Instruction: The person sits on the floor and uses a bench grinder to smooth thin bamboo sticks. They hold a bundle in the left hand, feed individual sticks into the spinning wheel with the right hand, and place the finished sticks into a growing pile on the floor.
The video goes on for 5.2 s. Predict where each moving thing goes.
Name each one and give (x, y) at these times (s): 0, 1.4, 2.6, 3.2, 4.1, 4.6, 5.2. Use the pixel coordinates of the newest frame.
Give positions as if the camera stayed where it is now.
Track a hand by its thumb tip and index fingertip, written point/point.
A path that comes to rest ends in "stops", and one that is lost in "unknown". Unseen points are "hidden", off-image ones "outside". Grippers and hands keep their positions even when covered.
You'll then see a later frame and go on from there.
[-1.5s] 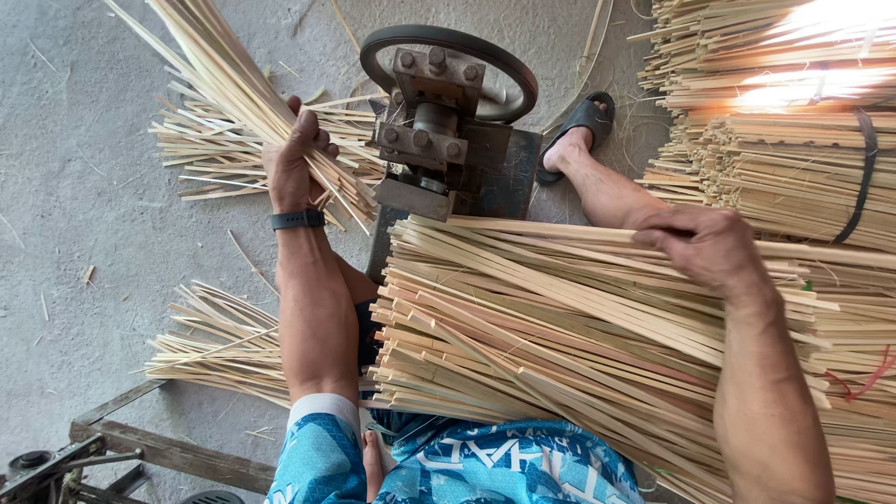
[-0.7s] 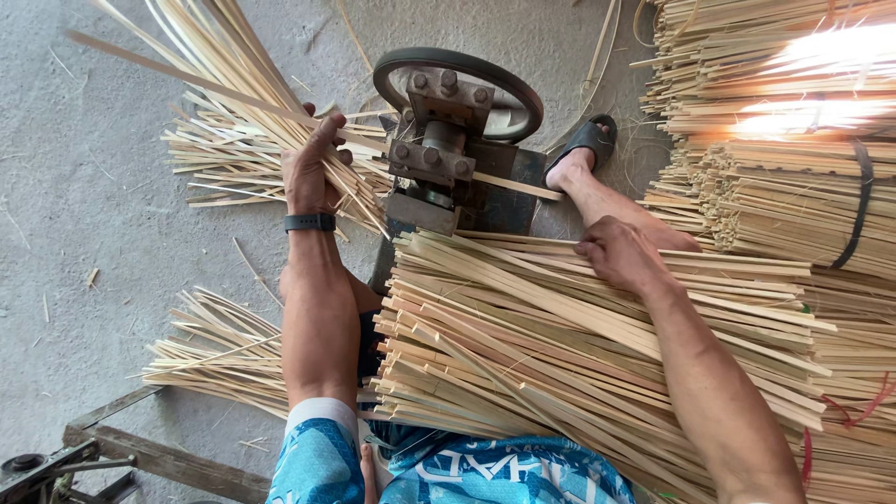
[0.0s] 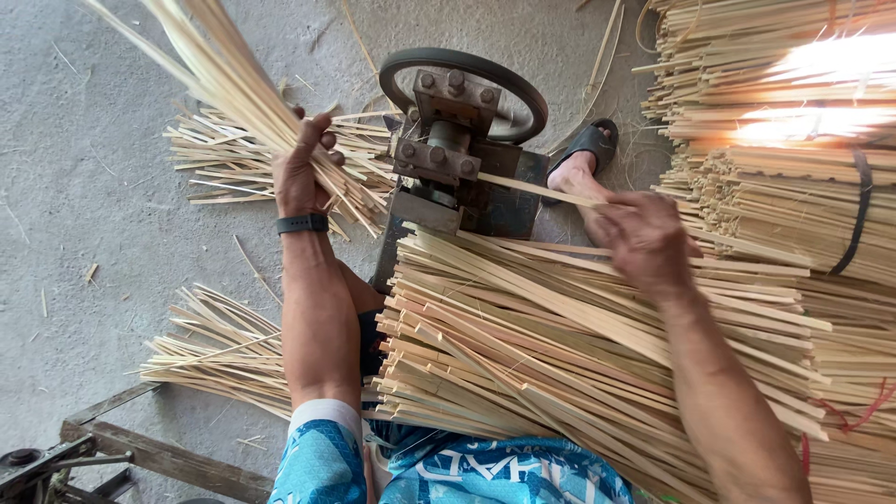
bundle of bamboo sticks: (255, 98) (265, 101) (245, 352) hidden hidden hidden hidden
bundle of bamboo sticks: hidden hidden hidden hidden (289, 87) (281, 84) (272, 98)
thin bamboo stick: hidden hidden (660, 236) (494, 170) hidden hidden hidden
thin bamboo stick: hidden hidden hidden hidden (548, 184) (221, 80) hidden
thin bamboo stick: hidden hidden hidden hidden hidden (661, 247) (619, 206)
left hand: (311, 124)/(299, 110) (332, 125)/(312, 103) (259, 265)/(190, 291) (338, 104)/(333, 98) (311, 104)/(326, 107) (300, 99)/(319, 101) (296, 107)/(312, 109)
right hand: (596, 221)/(597, 215) (533, 246)/(541, 234) (598, 229)/(596, 229) (542, 231)/(543, 221) (557, 212)/(565, 207) (599, 245)/(604, 239) (601, 224)/(602, 211)

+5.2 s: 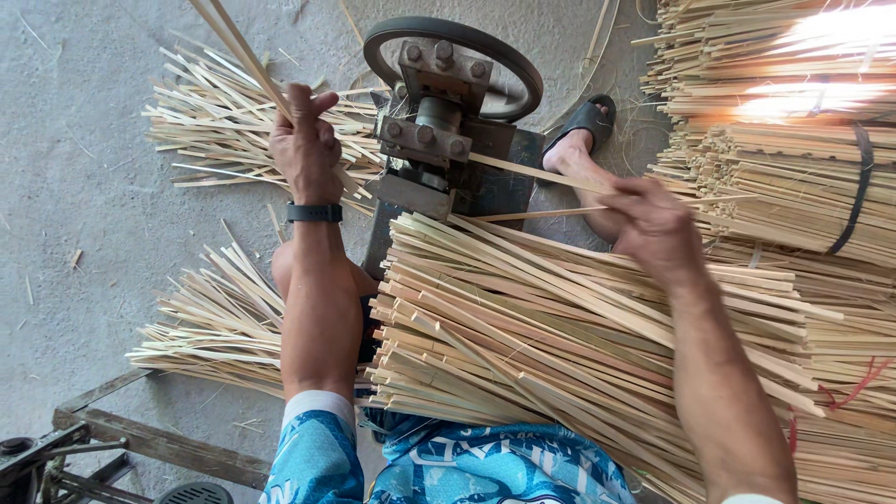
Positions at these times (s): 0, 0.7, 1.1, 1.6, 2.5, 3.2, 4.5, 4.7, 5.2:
bundle of bamboo sticks: (266, 81) (256, 71) (254, 81) (278, 77) (268, 78) (227, 82) (205, 69) (259, 57) (259, 57)
thin bamboo stick: (623, 193) (184, 68) hidden hidden hidden hidden hidden hidden hidden
thin bamboo stick: hidden (675, 211) (644, 198) (284, 87) hidden hidden hidden hidden hidden
thin bamboo stick: hidden hidden hidden hidden hidden hidden (675, 197) (611, 184) (262, 84)
left hand: (291, 91)/(308, 93) (278, 93)/(306, 92) (286, 93)/(299, 92) (304, 84)/(328, 90) (307, 89)/(319, 98) (239, 105)/(281, 106) (259, 97)/(281, 107) (302, 87)/(317, 94) (306, 89)/(315, 95)
right hand: (605, 211)/(605, 198) (623, 214)/(627, 206) (591, 190)/(589, 190) (573, 252)/(571, 244) (557, 219)/(562, 197) (675, 198)/(681, 204) (631, 190)/(636, 182) (578, 190)/(583, 181) (600, 232)/(600, 222)

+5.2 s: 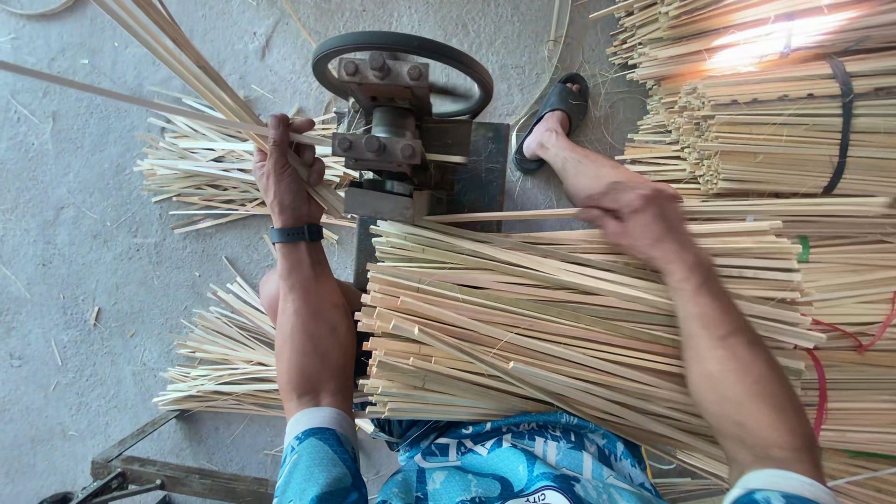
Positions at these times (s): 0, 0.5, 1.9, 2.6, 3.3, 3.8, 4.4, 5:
bundle of bamboo sticks: (224, 98) (204, 114) (187, 117) (228, 95) (153, 104) (219, 91) (196, 108) (225, 106)
thin bamboo stick: (630, 211) (660, 218) hidden hidden hidden hidden hidden hidden
thin bamboo stick: hidden hidden (642, 184) (163, 106) hidden hidden hidden hidden
thin bamboo stick: hidden hidden hidden (661, 215) (578, 170) (140, 103) hidden hidden
thin bamboo stick: hidden hidden hidden hidden hidden (653, 215) (654, 173) (227, 126)
left hand: (274, 120)/(284, 125) (240, 125)/(257, 125) (229, 132)/(249, 137) (274, 117)/(282, 122) (196, 120)/(225, 129) (268, 117)/(284, 126) (257, 129)/(259, 132) (272, 119)/(273, 117)
right hand: (584, 216)/(584, 206) (631, 218)/(632, 211) (603, 186)/(611, 181) (624, 220)/(620, 213) (549, 193)/(552, 182) (615, 215)/(617, 208) (646, 175)/(652, 177) (554, 262)/(556, 249)

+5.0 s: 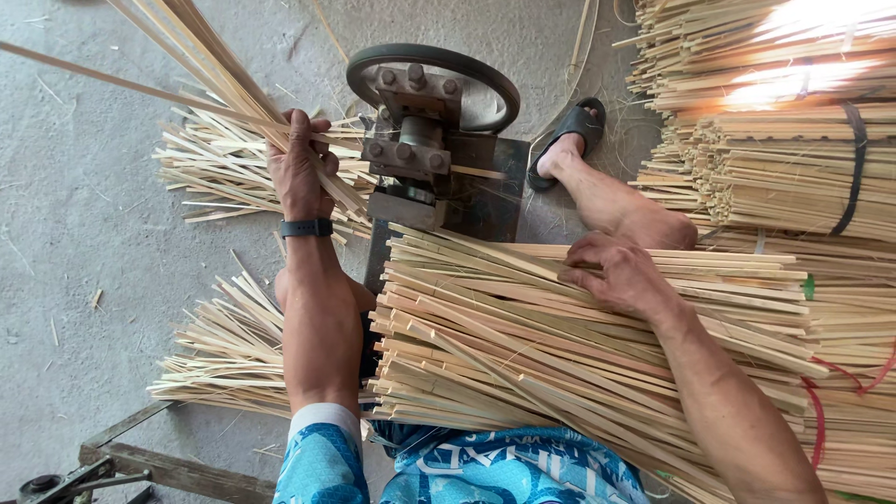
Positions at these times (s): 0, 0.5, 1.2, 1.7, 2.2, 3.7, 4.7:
bundle of bamboo sticks: (252, 101) (179, 119) (239, 92) (219, 107) (241, 102) (262, 101) (259, 123)
thin bamboo stick: hidden (684, 208) (272, 113) hidden hidden hidden hidden
thin bamboo stick: hidden hidden hidden (650, 211) (303, 131) hidden hidden
left hand: (296, 116)/(297, 115) (227, 130)/(243, 136) (287, 109)/(284, 111) (256, 114)/(265, 133) (286, 116)/(280, 119) (285, 117)/(302, 119) (291, 134)/(310, 135)
right hand: (562, 275)/(565, 262) (667, 204)/(672, 200) (552, 273)/(553, 265) (617, 203)/(626, 203) (548, 263)/(550, 255) (598, 240)/(592, 240) (555, 255)/(552, 246)

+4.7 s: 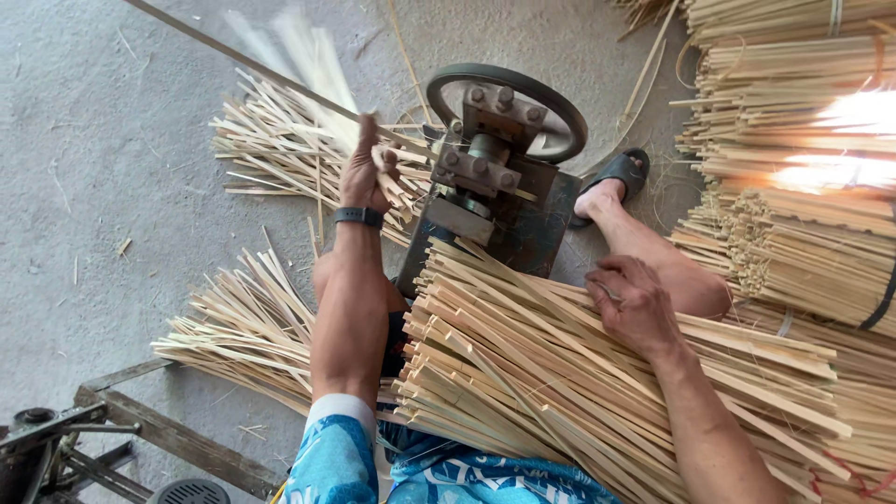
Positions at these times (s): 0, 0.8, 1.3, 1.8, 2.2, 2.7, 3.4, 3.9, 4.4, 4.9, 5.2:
bundle of bamboo sticks: (333, 105) (397, 81) (278, 114) (326, 116) (349, 107) (291, 93) (308, 101) (308, 109) (313, 104) (331, 99) (339, 106)
thin bamboo stick: hidden hidden (738, 238) (646, 234) (384, 125) hidden hidden hidden hidden hidden hidden
thin bamboo stick: hidden hidden hidden hidden hidden hidden hidden hidden (683, 293) (631, 235) (413, 138)
left hand: (362, 121)/(375, 126) (445, 181)/(388, 121) (305, 107)/(294, 97) (376, 134)/(354, 127) (385, 114)/(379, 117) (325, 101)/(335, 105) (342, 109)/(340, 98) (340, 108)/(340, 97) (348, 111)/(347, 100) (386, 128)/(369, 115) (375, 111)/(374, 103)
right hand: (591, 286)/(590, 277) (413, 60)/(418, 60) (785, 254)/(781, 273) (667, 245)/(671, 252) (602, 311)/(605, 296) (618, 322)/(614, 311) (622, 338)/(625, 326) (658, 324)/(656, 315) (654, 314)/(652, 306) (610, 241)/(613, 224) (594, 271)/(594, 261)

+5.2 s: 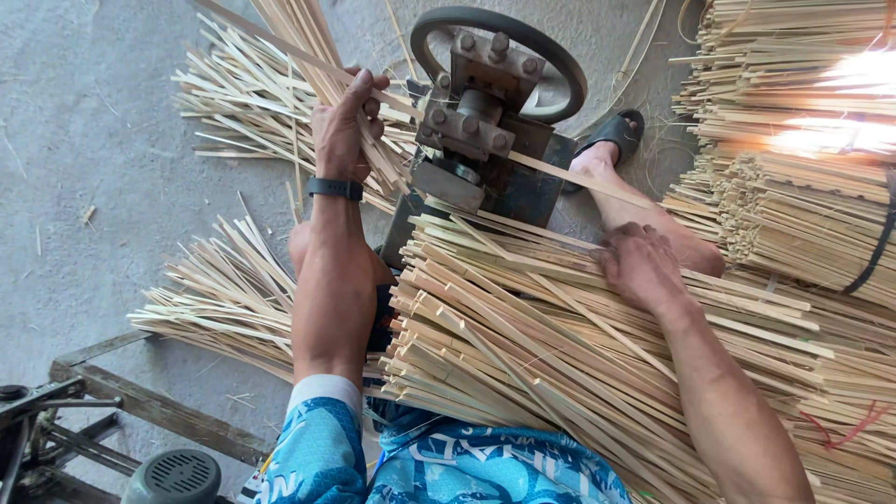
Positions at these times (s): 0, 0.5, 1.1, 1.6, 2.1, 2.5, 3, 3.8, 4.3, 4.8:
bundle of bamboo sticks: (322, 70) (305, 95) (338, 73) (246, 67) (327, 67) (295, 71) (279, 68) (313, 58) (257, 59) (324, 56)
thin bamboo stick: hidden (723, 242) (407, 100) hidden hidden hidden hidden hidden hidden hidden
thin bamboo stick: hidden hidden hidden (680, 234) (365, 96) (257, 43) hidden hidden hidden hidden
thin bamboo stick: hidden hidden hidden hidden hidden hidden (684, 230) (312, 68) hidden hidden
thin bamboo stick: hidden hidden hidden hidden hidden hidden hidden (667, 264) (614, 203) (323, 67)
left hand: (364, 77)/(361, 67) (305, 67)/(325, 76) (369, 75)/(373, 74) (284, 61)/(302, 83) (365, 78)/(364, 73) (321, 64)/(336, 82) (310, 70)/(320, 85) (354, 76)/(358, 77) (304, 68)/(318, 88) (368, 74)/(370, 71)
right hand: (595, 252)/(595, 241) (718, 236)/(722, 249) (588, 259)/(592, 251) (667, 230)/(670, 233) (556, 301)/(566, 286) (639, 324)/(625, 309) (645, 225)/(648, 213) (625, 251)/(625, 239) (580, 205)/(582, 194) (610, 259)/(607, 252)

